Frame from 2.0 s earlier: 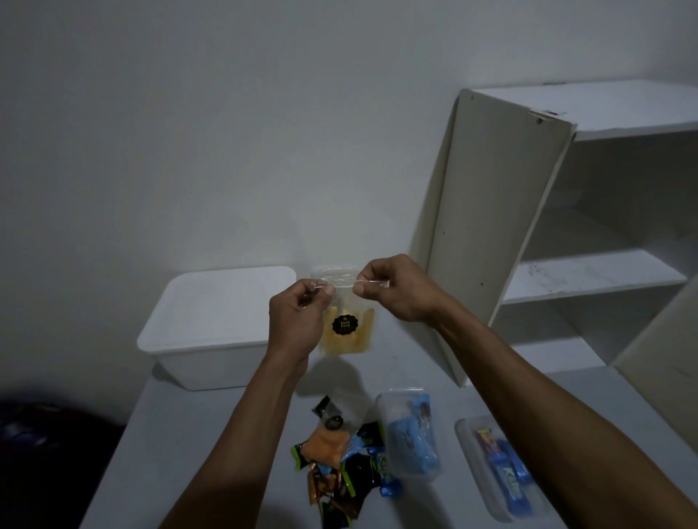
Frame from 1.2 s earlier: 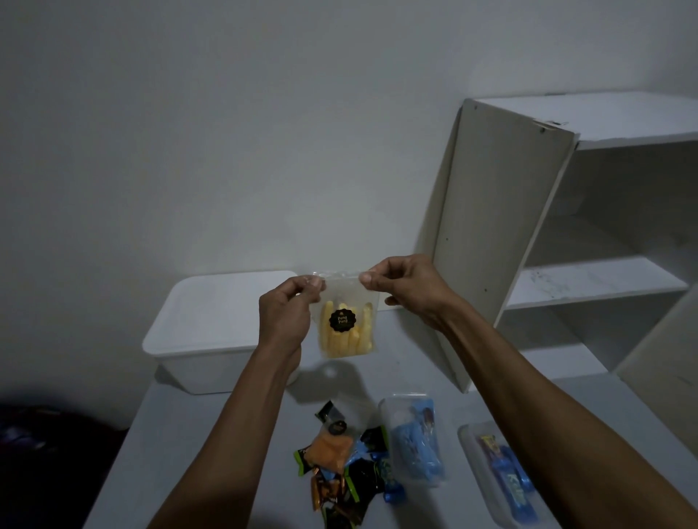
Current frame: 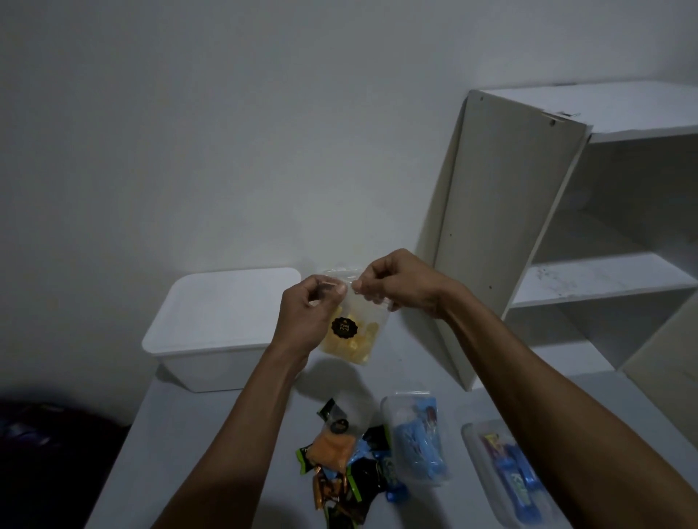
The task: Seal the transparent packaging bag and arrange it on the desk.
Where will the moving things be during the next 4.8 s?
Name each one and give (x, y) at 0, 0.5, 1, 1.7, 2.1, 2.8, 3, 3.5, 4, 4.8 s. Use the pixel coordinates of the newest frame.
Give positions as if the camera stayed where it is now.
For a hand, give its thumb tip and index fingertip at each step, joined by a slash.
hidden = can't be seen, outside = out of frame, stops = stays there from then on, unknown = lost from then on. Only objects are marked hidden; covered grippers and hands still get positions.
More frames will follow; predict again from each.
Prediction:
clear bag of upright yellow sticks: (350, 322) (343, 316) (339, 325) (344, 329) (356, 342) (394, 310) (397, 296) (392, 294) stops
left hand: (344, 286)/(343, 284) (328, 284)/(336, 297) (330, 297)/(339, 299) (337, 308)/(346, 315) (343, 299)/(348, 297) (380, 290)/(378, 286) (383, 280)/(384, 276) (381, 280)/(376, 279) (384, 287)/(376, 291) (323, 429)/(310, 426)
right hand: (353, 283)/(362, 296) (348, 283)/(352, 300) (344, 293)/(344, 304) (353, 313)/(354, 330) (382, 311)/(384, 321) (417, 287)/(415, 291) (415, 276)/(415, 283) (411, 280)/(409, 279) (411, 288)/(416, 283) (356, 415)/(364, 392)

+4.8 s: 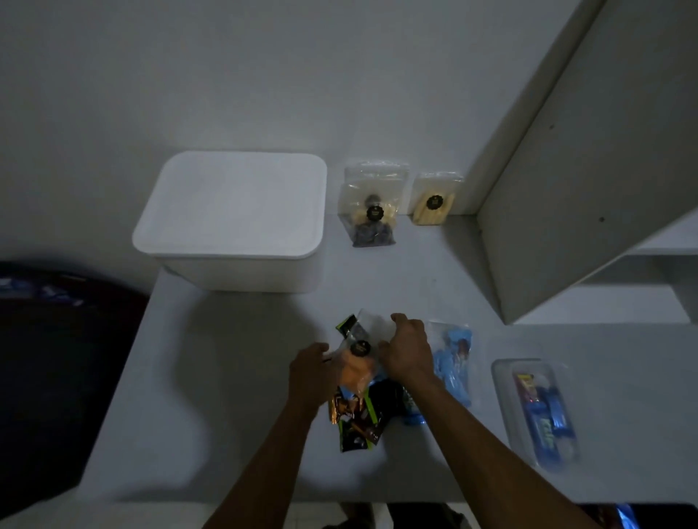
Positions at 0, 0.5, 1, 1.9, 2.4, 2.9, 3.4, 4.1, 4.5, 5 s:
clear bag of orange snacks: (360, 353) (358, 352) (377, 316) (406, 269) (410, 259) (407, 260) (399, 252) (404, 252) (402, 253) (404, 259)
left hand: (344, 355)/(329, 346) (355, 361)/(347, 360) (350, 293)/(353, 293) (384, 208)/(394, 214) (382, 193)/(391, 198) (388, 195)/(393, 201) (369, 190)/(375, 195) (367, 194)/(370, 198) (364, 193)/(367, 195) (376, 190)/(382, 195)
right hand: (381, 345)/(393, 319) (382, 337)/(391, 316) (409, 284)/(405, 291) (405, 226)/(408, 202) (391, 204)/(405, 208) (409, 205)/(419, 213) (428, 198)/(434, 204) (441, 195)/(444, 207) (420, 196)/(432, 209) (415, 187)/(426, 219)

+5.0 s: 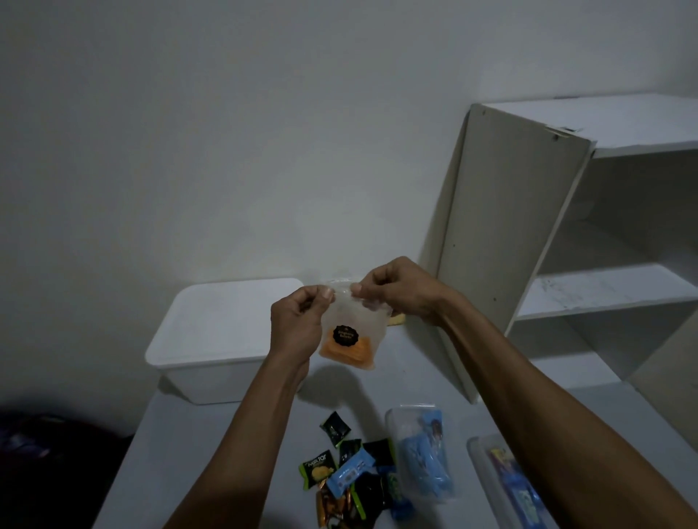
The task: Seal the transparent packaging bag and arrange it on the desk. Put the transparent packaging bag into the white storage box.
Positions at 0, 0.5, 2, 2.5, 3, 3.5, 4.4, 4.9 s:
clear bag of orange snacks: (350, 328) (349, 331) (389, 350) (398, 309) (395, 312) stops
left hand: (330, 290)/(334, 292) (334, 296)/(338, 307) (362, 322)/(365, 323) (381, 292)/(384, 291) (381, 294)/(381, 292) (382, 293)/(375, 294) (279, 348)/(278, 341) (187, 339)/(165, 330)
right hand: (350, 284)/(360, 302) (348, 297)/(351, 312) (415, 319)/(410, 322) (418, 288)/(417, 291) (412, 293)/(411, 293) (409, 291)/(420, 287) (330, 339)/(336, 331) (268, 324)/(296, 308)

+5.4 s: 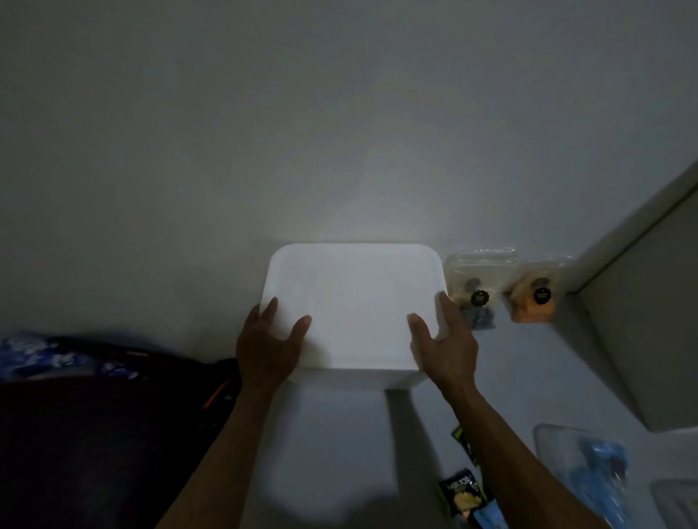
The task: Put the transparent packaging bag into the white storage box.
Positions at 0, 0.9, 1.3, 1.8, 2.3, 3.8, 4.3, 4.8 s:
white storage box lid: (354, 305) (320, 449) (327, 525) (343, 499) (344, 498) hidden hidden hidden
left hand: (305, 318)/(271, 302) outside/(175, 471) outside outside/(254, 512) outside/(257, 512) (532, 318)/(520, 298) (481, 278)/(468, 258) (480, 269)/(468, 259)
right hand: (415, 316)/(445, 293) outside/(455, 475) outside outside/(429, 512) outside/(425, 513) (616, 326)/(614, 304) (584, 276)/(589, 262) (586, 265)/(587, 269)

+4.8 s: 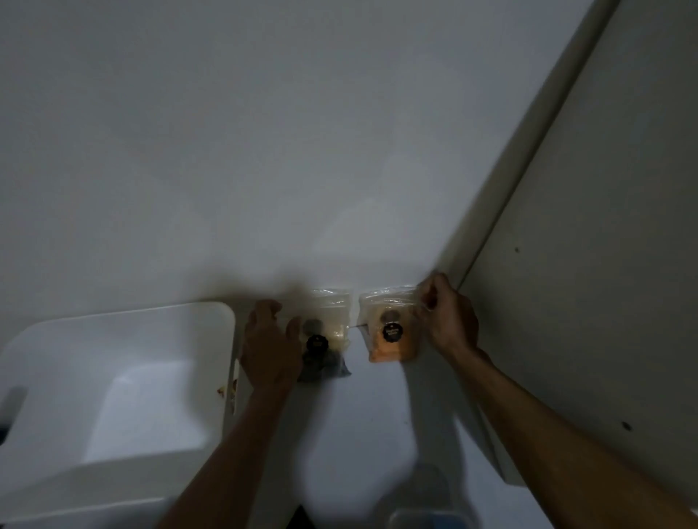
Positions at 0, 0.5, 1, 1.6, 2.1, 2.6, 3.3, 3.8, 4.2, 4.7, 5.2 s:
clear bag of orange snacks: (392, 328) (390, 331) (389, 338) (400, 319) (135, 410) (99, 402) (206, 369) stops
clear bag of dark snacks: (318, 346) (325, 345) (333, 353) (314, 323) (90, 354) (82, 379) (180, 368) (187, 367) stops
left hand: (296, 319)/(279, 308) (309, 322)/(281, 310) (305, 329)/(307, 331) (274, 299)/(272, 305) outside outside (141, 335)/(148, 335) (149, 326)/(156, 326) (139, 327)/(132, 310) (118, 345)/(110, 320) (281, 319)/(270, 302)
right hand: (423, 297)/(421, 303) (416, 309)/(415, 308) (417, 316)/(414, 316) (430, 295)/(431, 296) (32, 380)/(66, 352) (27, 388)/(42, 374) (182, 359)/(200, 354) (189, 341)/(201, 336) (203, 343)/(210, 333) (220, 363)/(238, 338) (398, 321)/(405, 295)

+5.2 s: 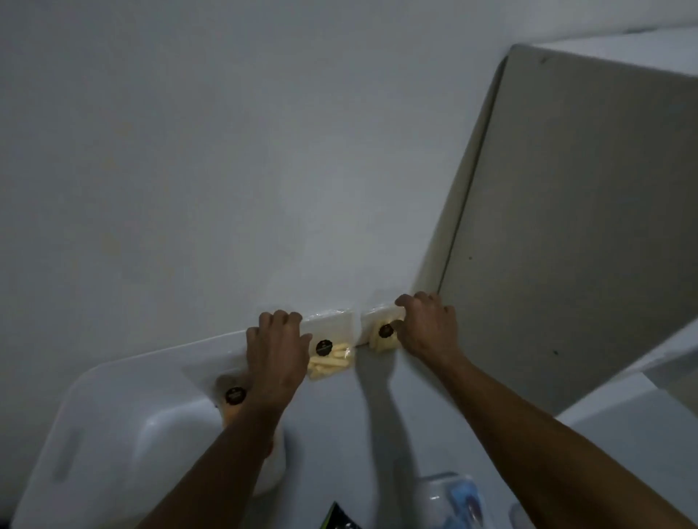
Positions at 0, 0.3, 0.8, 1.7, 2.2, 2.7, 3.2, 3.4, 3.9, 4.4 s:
clear bag of upright yellow sticks: (384, 328) (384, 328) (385, 338) (353, 325) (169, 432) (223, 446) (233, 436) (226, 438) (227, 447) (227, 447)
clear bag of crosswise pale yellow sticks: (326, 346) (326, 346) (328, 356) (285, 351) (151, 399) (214, 416) (230, 402) (230, 400) (226, 408) (226, 408)
left hand: (310, 330)/(299, 319) (304, 342)/(294, 331) (307, 348)/(303, 346) (233, 309)/(237, 317) (63, 378)/(75, 380) (184, 387)/(190, 386) (205, 373)/(204, 371) (207, 378)/(200, 362) (168, 396)/(158, 376) (137, 472)/(126, 439)
right hand: (398, 321)/(399, 301) (413, 317)/(407, 301) (405, 325)/(399, 313) (357, 299)/(359, 295) (154, 406)/(165, 393) (219, 414)/(221, 411) (232, 403)/(246, 391) (230, 401)/(243, 384) (217, 410)/(227, 389) (241, 477)/(251, 433)

